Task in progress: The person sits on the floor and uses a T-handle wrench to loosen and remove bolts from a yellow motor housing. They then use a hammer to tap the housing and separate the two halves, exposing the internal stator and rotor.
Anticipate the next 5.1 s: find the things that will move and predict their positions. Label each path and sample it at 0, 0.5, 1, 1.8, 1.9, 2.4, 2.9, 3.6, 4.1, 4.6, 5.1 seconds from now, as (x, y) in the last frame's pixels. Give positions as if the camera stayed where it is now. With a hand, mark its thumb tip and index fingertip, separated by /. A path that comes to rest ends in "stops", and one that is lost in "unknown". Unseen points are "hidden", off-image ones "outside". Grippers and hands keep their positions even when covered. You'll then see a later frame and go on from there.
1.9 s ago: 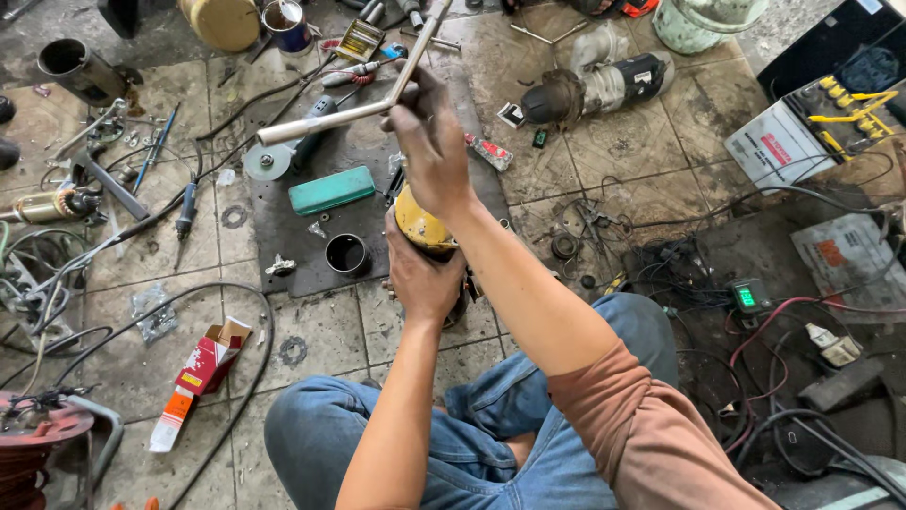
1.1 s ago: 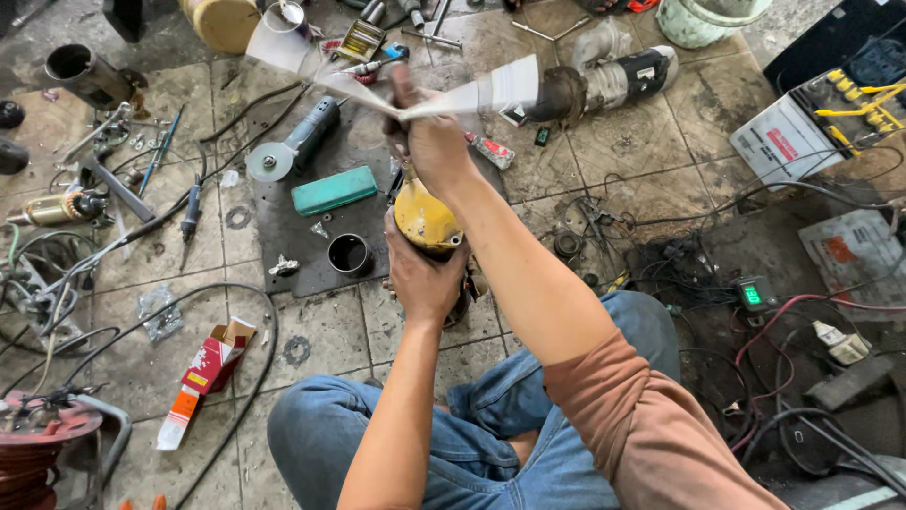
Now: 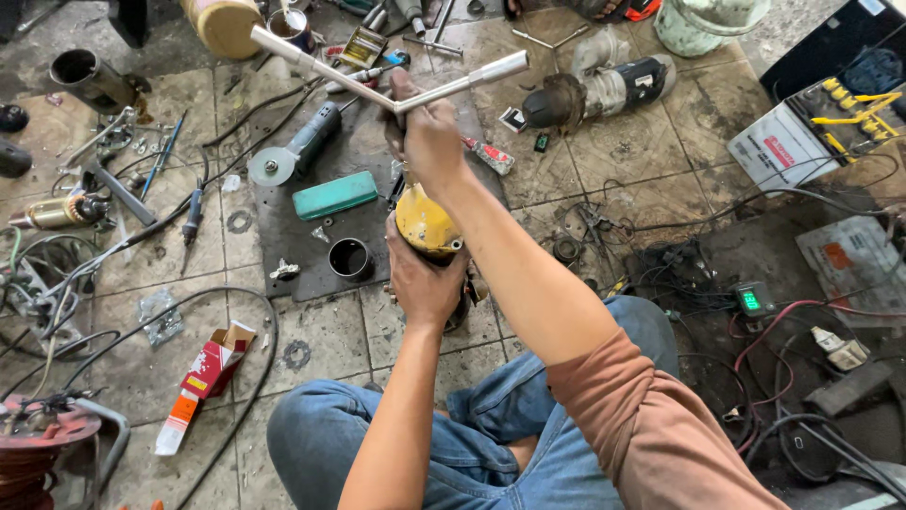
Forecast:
Y-shaped socket wrench: (396, 108) (386, 105) (400, 107) (420, 101) (423, 106) (426, 121) (411, 107) (414, 118) (417, 110) (423, 105) (448, 101)
yellow starter motor: (432, 254) (421, 251) (429, 244) (445, 247) (447, 250) (451, 256) (445, 251) (441, 244) (449, 245) (461, 244) (465, 247)
left hand: (468, 244)/(391, 212) (458, 237)/(379, 207) (462, 227)/(386, 198) (475, 237)/(406, 205) (483, 236)/(411, 207) (484, 241)/(413, 211) (478, 241)/(402, 213) (469, 231)/(396, 202) (476, 232)/(402, 206) (489, 234)/(414, 205) (495, 235)/(420, 209)
right hand: (400, 72)/(384, 114) (379, 62)/(365, 105) (392, 61)/(380, 104) (423, 119)/(418, 94) (435, 125)/(422, 101) (452, 120)/(422, 115) (444, 120)/(417, 109) (406, 72)/(407, 115) (429, 83)/(415, 122) (442, 94)/(427, 118) (445, 115)/(429, 98)

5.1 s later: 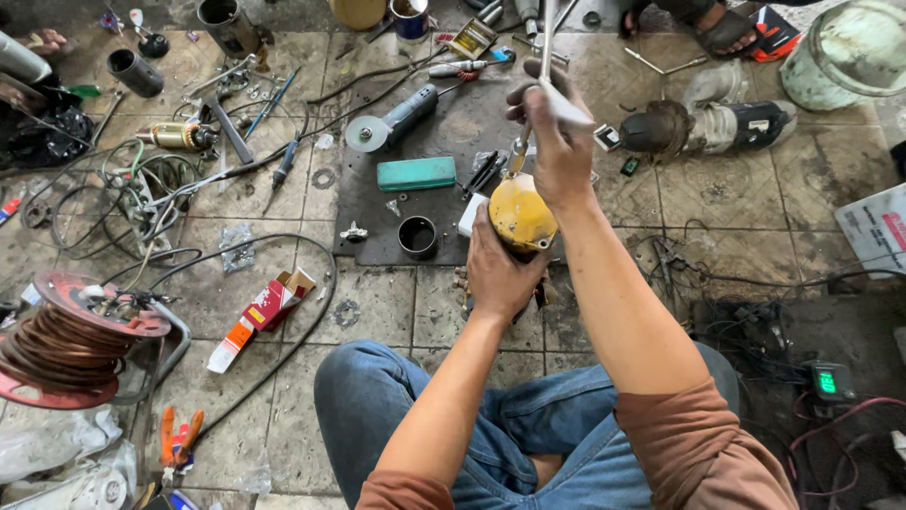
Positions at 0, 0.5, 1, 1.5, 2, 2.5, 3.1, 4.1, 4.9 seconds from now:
Y-shaped socket wrench: (545, 85) (530, 96) (547, 97) (532, 117) (556, 108) (557, 121) (568, 115) (585, 151) (726, 212)
yellow starter motor: (518, 249) (519, 253) (523, 257) (523, 260) (526, 262) (533, 263) (542, 265) (546, 266) (554, 266)
left hand: (554, 245)/(481, 199) (553, 248)/(486, 202) (555, 250)/(486, 205) (552, 254)/(488, 207) (560, 257)/(488, 214) (564, 261)/(494, 216) (569, 264)/(502, 217) (574, 265)/(509, 220) (579, 267)/(515, 219)
right hand: (539, 98)/(524, 80) (544, 96)/(524, 83) (558, 84)/(533, 85) (525, 123)/(514, 91) (576, 87)/(535, 106) (569, 82)/(539, 127) (583, 87)/(564, 102) (598, 104)/(564, 143) (765, 177)/(708, 185)

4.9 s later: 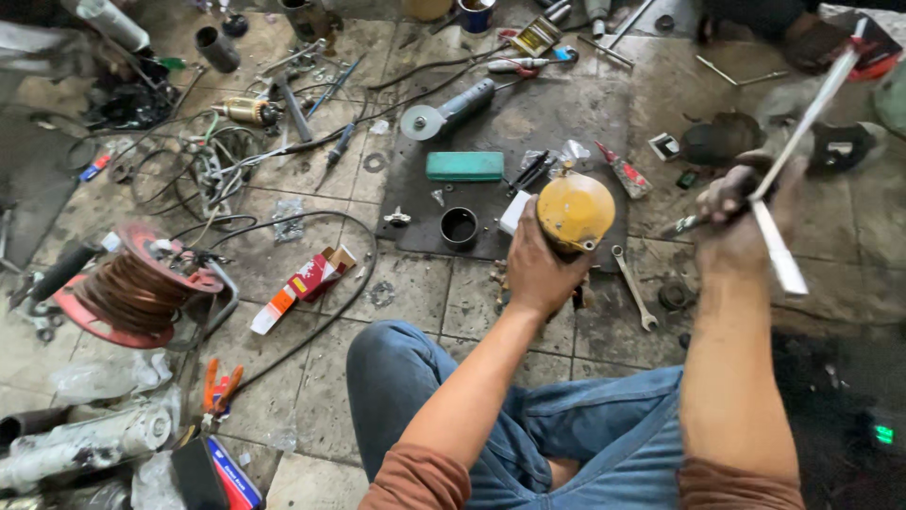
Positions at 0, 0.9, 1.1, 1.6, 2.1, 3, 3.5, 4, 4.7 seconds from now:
Y-shaped socket wrench: (756, 198) (620, 342) (629, 354) stops
yellow starter motor: (566, 246) (579, 262) (585, 267) (576, 272) (575, 273) (574, 272) (579, 267) (578, 265) (587, 266)
left hand: (593, 250)/(531, 194) (617, 261)/(543, 204) (583, 237)/(549, 196) (584, 171)/(585, 163) (588, 155)/(583, 161) (586, 169)/(587, 167) (591, 164)/(588, 167) (594, 167)/(580, 171) (600, 167)/(586, 163)
right hand: (806, 165)/(741, 172) (620, 272)/(627, 233) (599, 243)/(642, 190) (570, 232)/(617, 182) (572, 234)/(619, 183) (574, 231)/(621, 181) (577, 230)/(626, 182) stops

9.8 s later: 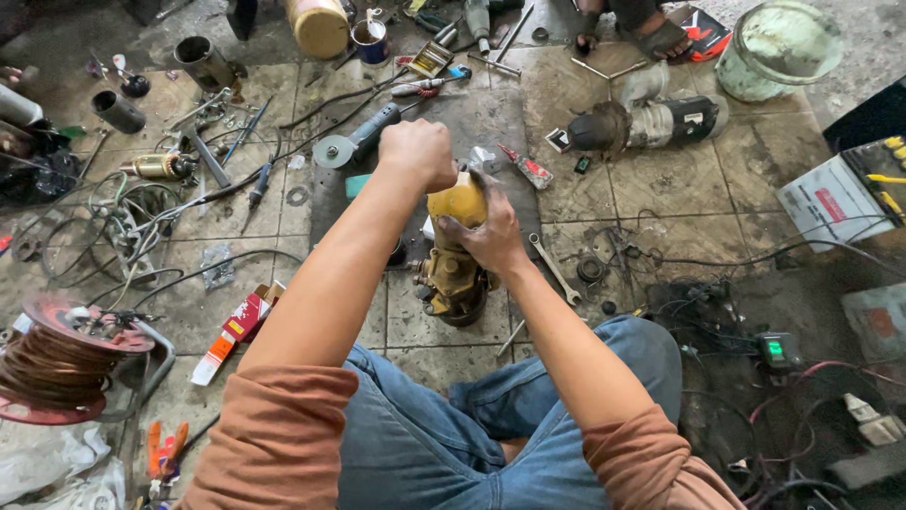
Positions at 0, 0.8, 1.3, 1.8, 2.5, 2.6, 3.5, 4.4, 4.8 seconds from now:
yellow starter motor: (457, 248) (455, 252) (452, 237) (445, 234) (445, 236) (444, 235) (451, 233) (463, 237) (461, 235)
left hand: (446, 164)/(431, 158) (458, 151)/(433, 156) (471, 210)/(434, 177) (459, 203)/(432, 175) (459, 205)/(430, 177) (459, 207)/(430, 178) (445, 198)/(434, 176) (462, 202)/(446, 181) (462, 201)/(444, 180)
right hand: (440, 220)/(474, 169) (437, 222)/(473, 170) (429, 153)/(473, 156) (449, 160)/(449, 157) (449, 159)/(454, 157) (432, 162)/(441, 153) (409, 137)/(430, 159) (445, 163)/(473, 163) (441, 152)/(475, 165)

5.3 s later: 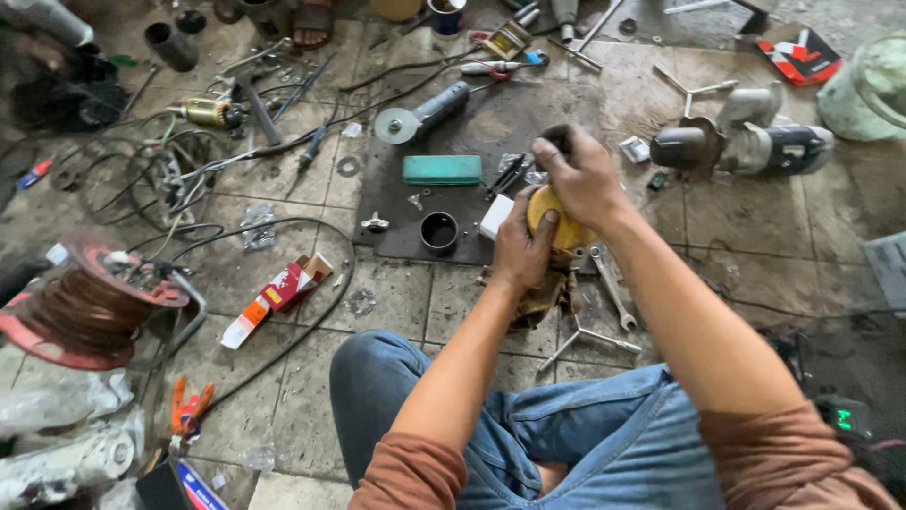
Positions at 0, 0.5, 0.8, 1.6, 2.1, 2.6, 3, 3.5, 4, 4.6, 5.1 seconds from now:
yellow starter motor: (552, 254) (552, 252) (553, 250) (557, 256) (562, 256) (558, 260) (553, 260) (557, 259) (547, 251) (548, 264) (564, 270)
long metal bolt: hidden hidden hidden (558, 183) (560, 187) (558, 189) (558, 187) (557, 185) (564, 165) (582, 161) hidden
left hand: (554, 211)/(540, 185) (544, 210)/(537, 185) (546, 208)/(538, 186) (557, 214)/(546, 187) (558, 217)/(549, 186) (556, 218)/(546, 188) (556, 218)/(547, 188) (556, 216)/(547, 186) (530, 207)/(532, 185) (582, 168)/(584, 147) (600, 166)/(587, 162)
right hand: (537, 141)/(541, 145) (530, 129)/(549, 156) (541, 132)/(542, 144) (558, 131)/(552, 148) (549, 138)/(560, 157) (537, 135)/(556, 161) (551, 127)/(549, 149) (545, 140)/(550, 149) (562, 181)/(569, 163) (599, 189)/(588, 177) (605, 195)/(596, 182)

